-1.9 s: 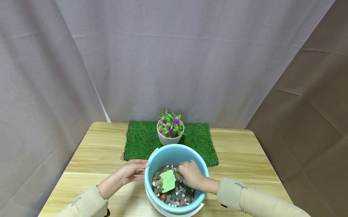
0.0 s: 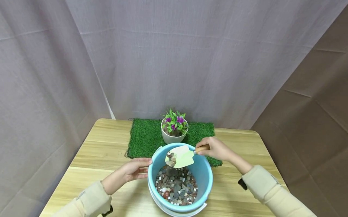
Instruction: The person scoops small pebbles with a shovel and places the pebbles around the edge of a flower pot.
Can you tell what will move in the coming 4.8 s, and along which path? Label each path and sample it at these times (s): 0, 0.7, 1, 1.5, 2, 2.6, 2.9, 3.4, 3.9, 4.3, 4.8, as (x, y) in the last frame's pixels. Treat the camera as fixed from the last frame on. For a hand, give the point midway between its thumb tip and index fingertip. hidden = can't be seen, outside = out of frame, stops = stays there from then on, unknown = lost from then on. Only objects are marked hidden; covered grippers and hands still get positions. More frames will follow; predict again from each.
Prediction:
light green shovel with wooden handle: (185, 155) (194, 144) (199, 137) (207, 127) (205, 122) (196, 122) (190, 120) (192, 117) (201, 114) (203, 119) (195, 138)
right hand: (203, 151) (212, 141) (217, 135) (224, 127) (220, 122) (208, 122) (202, 120) (205, 117) (215, 113) (220, 118) (213, 136)

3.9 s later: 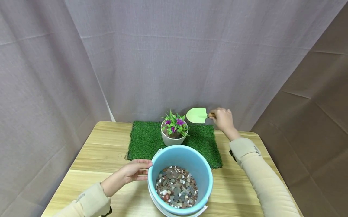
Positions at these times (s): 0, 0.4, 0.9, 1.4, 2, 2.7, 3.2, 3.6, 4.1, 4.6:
light green shovel with wooden handle: (201, 116) (203, 120) (195, 140) (187, 159) (182, 183) (175, 182) (178, 172) (181, 164) (187, 155) (194, 146)
right hand: (215, 115) (219, 120) (212, 137) (204, 157) (196, 173) (189, 172) (194, 164) (198, 157) (204, 150) (212, 144)

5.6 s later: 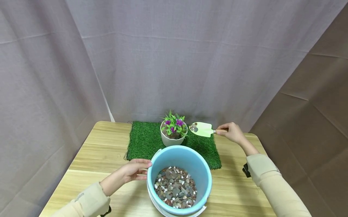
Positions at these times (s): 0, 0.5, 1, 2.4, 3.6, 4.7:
light green shovel with wooden handle: (206, 130) (204, 129) (196, 126) (197, 120) (194, 132) (188, 172)
right hand: (222, 131) (218, 130) (209, 127) (211, 120) (212, 133) (203, 166)

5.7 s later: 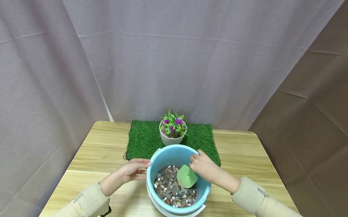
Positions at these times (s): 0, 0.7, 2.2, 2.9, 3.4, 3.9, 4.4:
light green shovel with wooden handle: (188, 175) (184, 185) (176, 173) (179, 162) (183, 151) (190, 143) (197, 140)
right hand: (201, 166) (195, 175) (191, 164) (196, 156) (201, 148) (207, 142) (212, 140)

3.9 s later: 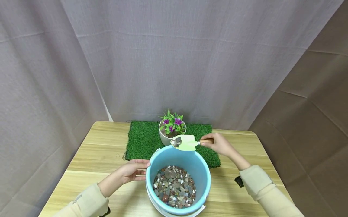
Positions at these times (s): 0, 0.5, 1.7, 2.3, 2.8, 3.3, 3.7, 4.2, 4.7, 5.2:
light green shovel with wooden handle: (189, 143) (196, 140) (190, 135) (189, 131) (191, 128) (197, 129) (198, 134) (188, 157) (185, 181) (185, 186)
right hand: (206, 142) (212, 140) (203, 135) (204, 132) (204, 127) (213, 128) (215, 134) (205, 154) (200, 174) (199, 177)

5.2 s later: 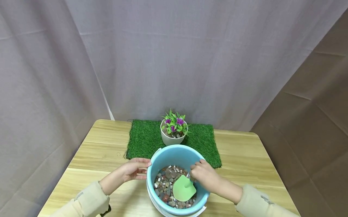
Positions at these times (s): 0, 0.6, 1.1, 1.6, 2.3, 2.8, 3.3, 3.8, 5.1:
light green shovel with wooden handle: (186, 187) (181, 191) (176, 190) (174, 178) (180, 162) (184, 152) (190, 142) (191, 139) (187, 134)
right hand: (200, 178) (199, 181) (191, 180) (192, 171) (198, 158) (202, 151) (207, 143) (207, 140) (202, 134)

